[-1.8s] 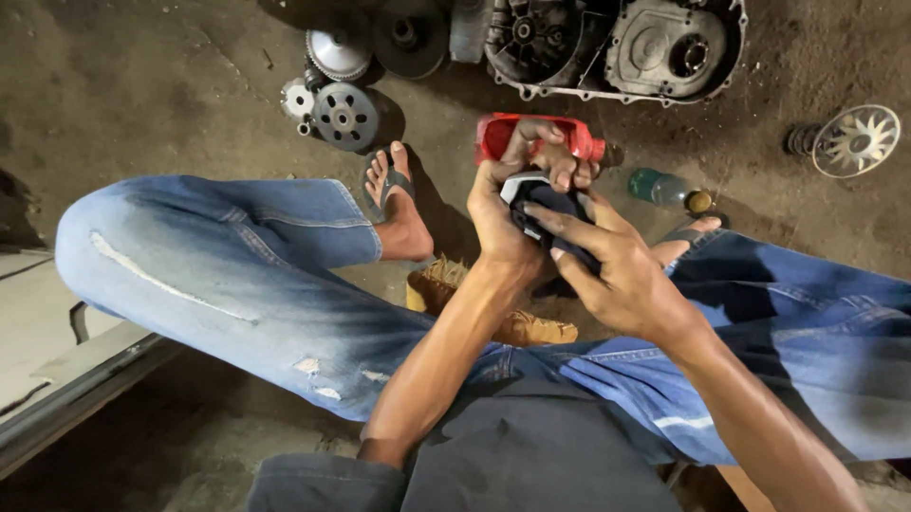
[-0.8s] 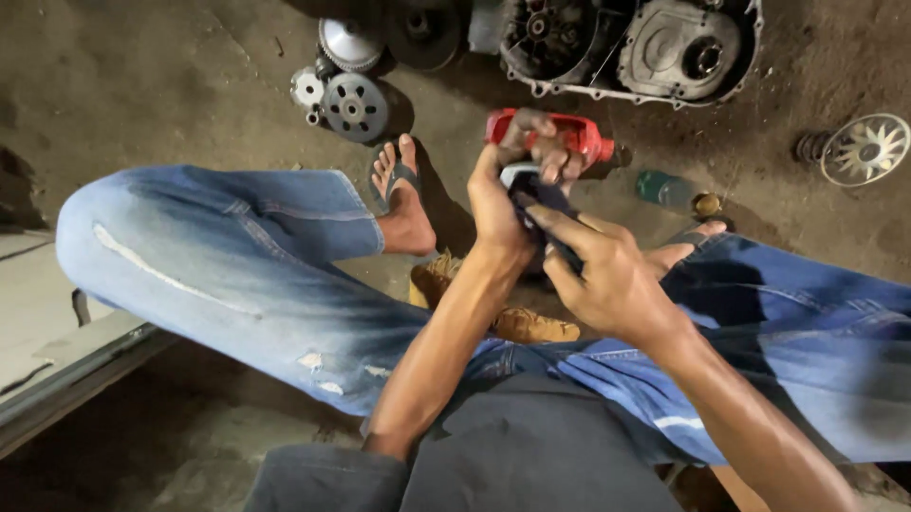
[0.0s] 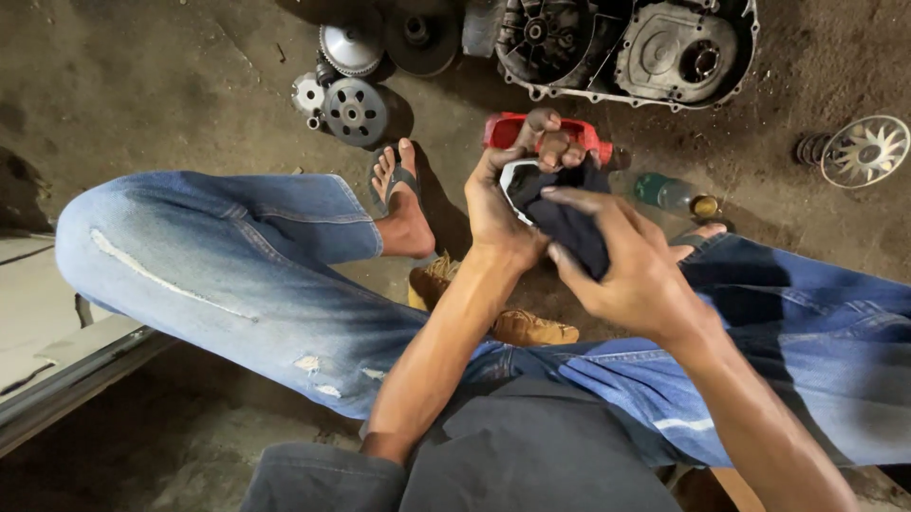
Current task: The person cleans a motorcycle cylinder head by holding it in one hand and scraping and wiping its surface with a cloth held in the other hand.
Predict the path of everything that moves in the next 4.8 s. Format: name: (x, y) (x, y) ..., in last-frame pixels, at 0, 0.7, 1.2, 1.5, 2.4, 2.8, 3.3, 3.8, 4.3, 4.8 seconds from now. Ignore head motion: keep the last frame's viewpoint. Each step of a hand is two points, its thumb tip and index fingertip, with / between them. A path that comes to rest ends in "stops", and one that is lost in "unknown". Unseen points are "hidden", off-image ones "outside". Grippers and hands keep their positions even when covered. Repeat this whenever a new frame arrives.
small silver metal engine part: (524, 188) (532, 190) (526, 190) (537, 188) (548, 193) (544, 189) (566, 206) (569, 205) (565, 205) (556, 204)
dark navy cloth: (574, 222) (571, 207) (670, 198) (580, 207) (596, 255) (665, 199) (615, 217) (611, 206) stops
left hand: (516, 148)/(549, 128) (527, 152)/(541, 139) (515, 153)/(540, 133) (522, 157)/(563, 121) (537, 163)/(569, 138) (522, 156)/(563, 135) (551, 181)/(594, 155) (557, 178)/(571, 156) (553, 179)/(568, 155) (544, 179)/(575, 137)
right hand: (556, 257)/(553, 198) (568, 242)/(544, 198) (661, 225)/(650, 189) (581, 235)/(562, 193) (597, 252)/(578, 226) (709, 191)/(683, 171) (598, 227)/(604, 173) (590, 213)/(598, 176) (591, 214)/(598, 172) (594, 215)/(607, 158)

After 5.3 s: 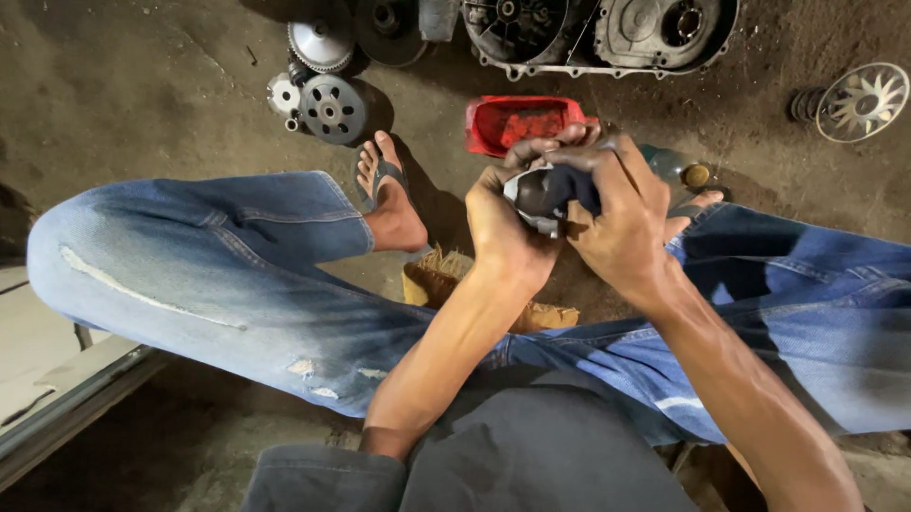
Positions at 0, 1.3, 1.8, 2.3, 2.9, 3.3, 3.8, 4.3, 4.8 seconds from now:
small silver metal engine part: (534, 195) (533, 217) (517, 191) (540, 180) (559, 193) (562, 183) (549, 204) (546, 202) (525, 192)
dark navy cloth: (574, 189) (590, 207) (593, 219) (610, 195) (586, 194) (649, 161) (599, 208) (612, 202) (581, 224)
left hand: (517, 170)/(544, 146) (507, 193)/(535, 195) (486, 155)/(514, 159) (516, 122)/(539, 148) (518, 125)/(585, 153) (517, 129)/(579, 145) (496, 170)/(547, 153) (495, 160)/(545, 157) (446, 154)/(529, 136)
right hand: (572, 200)/(559, 155) (568, 218)/(572, 199) (581, 220)/(631, 159) (587, 198)/(644, 148) (586, 202)/(569, 167) (614, 163)/(635, 133) (585, 190)/(588, 160) (593, 195)/(592, 168) (549, 224)/(563, 193)

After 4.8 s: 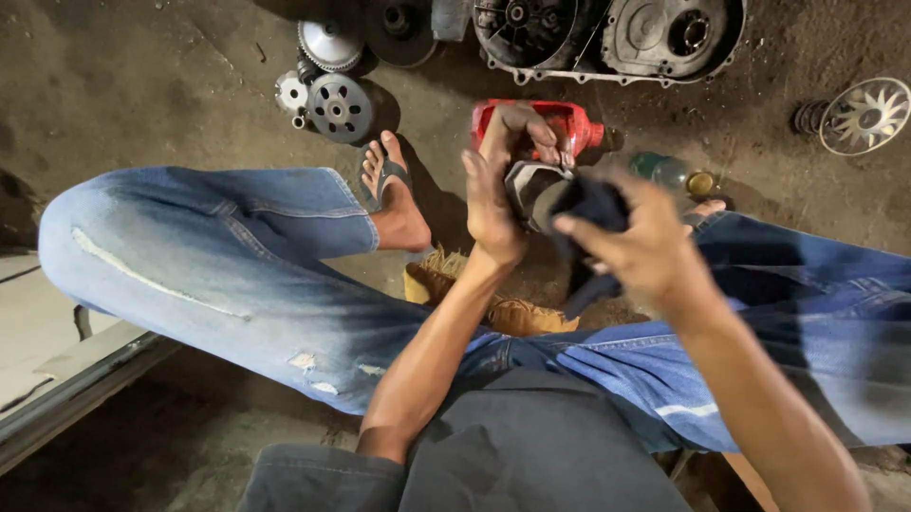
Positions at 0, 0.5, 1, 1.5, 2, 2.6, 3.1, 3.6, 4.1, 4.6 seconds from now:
small silver metal engine part: (538, 193) (538, 195) (560, 197) (562, 184) (542, 206) (556, 216) (538, 206) (576, 232) (599, 160) (609, 175)
dark navy cloth: (591, 228) (570, 238) (610, 194) (608, 222) (590, 222) (604, 189) (601, 212) (611, 233) (629, 207) (642, 209)
left hand: (461, 153)/(543, 138) (488, 183)/(545, 168) (557, 182)/(574, 161) (533, 134)/(559, 110) (533, 176)/(543, 134) (551, 188)/(552, 136) (540, 175)/(564, 126) (572, 208)/(633, 177) (547, 112)/(635, 146) (586, 115)/(638, 156)
right hand: (559, 226)/(573, 196) (544, 229)/(556, 228) (593, 180)/(604, 170) (590, 206)/(599, 170) (552, 238)/(566, 180) (576, 185)/(594, 169) (565, 219)/(585, 173) (622, 186)/(611, 178) (629, 174)/(631, 133) (642, 175)/(633, 152)

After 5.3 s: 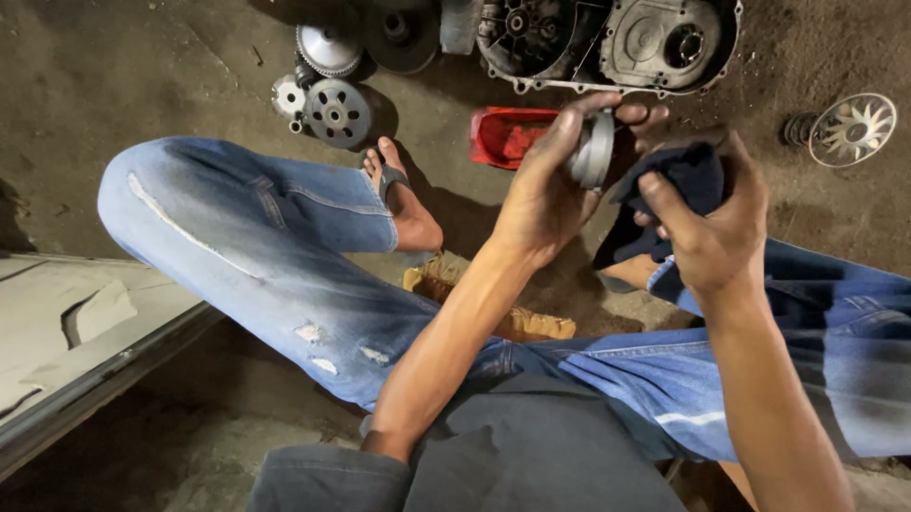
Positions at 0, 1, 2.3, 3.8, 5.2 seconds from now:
small silver metal engine part: (592, 148) (577, 154) (577, 172) (575, 206) (583, 203)
dark navy cloth: (669, 192) (720, 154) (632, 201) (628, 191) (625, 208)
left hand: (565, 114)/(613, 108) (544, 119)/(591, 106) (545, 151)/(574, 79) (564, 173)/(579, 109) (578, 193)/(606, 117)
right hand: (645, 177)/(657, 151) (672, 159)/(688, 169) (599, 202)/(611, 186) (611, 174)/(629, 176) (618, 193)/(613, 195)

